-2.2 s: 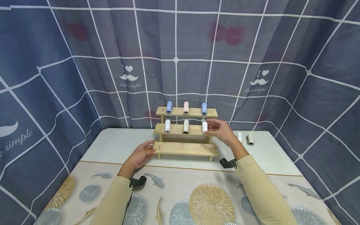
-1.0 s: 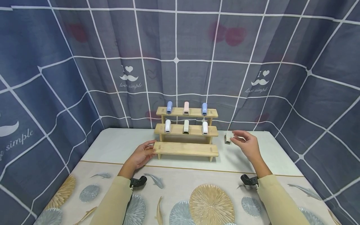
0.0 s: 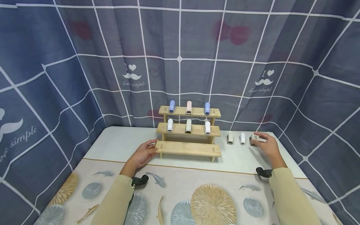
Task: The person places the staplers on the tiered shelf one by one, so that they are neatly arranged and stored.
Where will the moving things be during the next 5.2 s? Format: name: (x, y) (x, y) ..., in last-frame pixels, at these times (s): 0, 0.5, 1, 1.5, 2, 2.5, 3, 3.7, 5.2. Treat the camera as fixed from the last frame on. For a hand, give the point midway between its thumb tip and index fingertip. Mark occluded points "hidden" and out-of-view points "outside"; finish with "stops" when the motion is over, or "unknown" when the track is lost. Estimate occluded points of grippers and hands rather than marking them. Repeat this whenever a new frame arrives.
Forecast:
cream mini stapler: (253, 139) (253, 140) (253, 139) (253, 140) (253, 140) (253, 140) (253, 139) (252, 140) (232, 149)
right hand: (254, 138) (256, 137) (255, 138) (255, 138) (255, 138) (255, 138) (254, 138) (252, 140) (232, 149)

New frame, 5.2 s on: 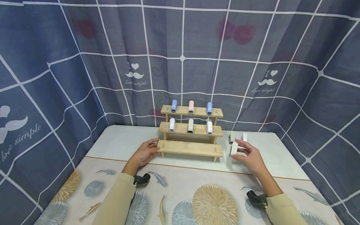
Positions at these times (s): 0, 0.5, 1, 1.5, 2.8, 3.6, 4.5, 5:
cream mini stapler: (234, 149) (221, 150) (205, 151) (190, 149) (171, 143) stops
right hand: (234, 149) (220, 151) (203, 152) (188, 149) (168, 144) (169, 144) (195, 146) (224, 143)

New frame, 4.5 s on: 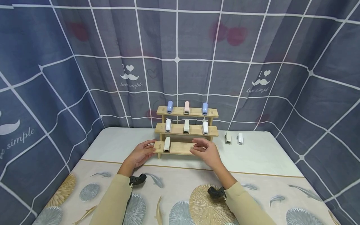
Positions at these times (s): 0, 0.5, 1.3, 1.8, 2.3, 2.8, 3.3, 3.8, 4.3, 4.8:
right hand: (191, 146) (219, 143) (240, 137) (241, 136) (241, 137) (241, 137) (241, 137) (239, 138) stops

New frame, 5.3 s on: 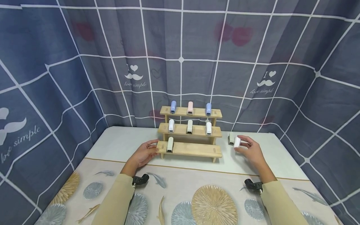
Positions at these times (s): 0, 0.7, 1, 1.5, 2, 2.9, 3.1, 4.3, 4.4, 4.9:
white mini stapler: (237, 143) (231, 145) (228, 146) (219, 148) (209, 148) (195, 147) (191, 146) (188, 146) stops
right hand: (236, 143) (231, 145) (227, 147) (218, 148) (208, 149) (194, 147) (190, 146) stops

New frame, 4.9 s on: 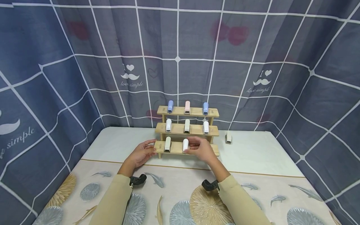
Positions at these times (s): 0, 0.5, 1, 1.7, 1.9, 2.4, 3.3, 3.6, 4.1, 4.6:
right hand: (185, 146) (198, 147) (221, 143) (231, 137) (230, 136) stops

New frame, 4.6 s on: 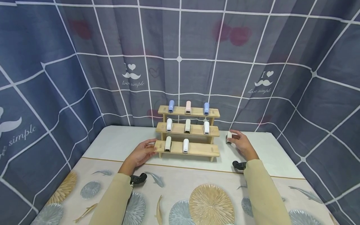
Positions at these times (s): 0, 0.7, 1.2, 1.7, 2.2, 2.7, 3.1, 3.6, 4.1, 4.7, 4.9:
cream mini stapler: (229, 137) (229, 137) (230, 138) (229, 138) (227, 139) (225, 142) (224, 144) (224, 146) (219, 147) (211, 147) (208, 146)
right hand: (229, 135) (229, 135) (229, 136) (227, 138) (227, 138) (224, 142) (223, 144) (222, 146) (218, 147) (210, 148) (207, 148)

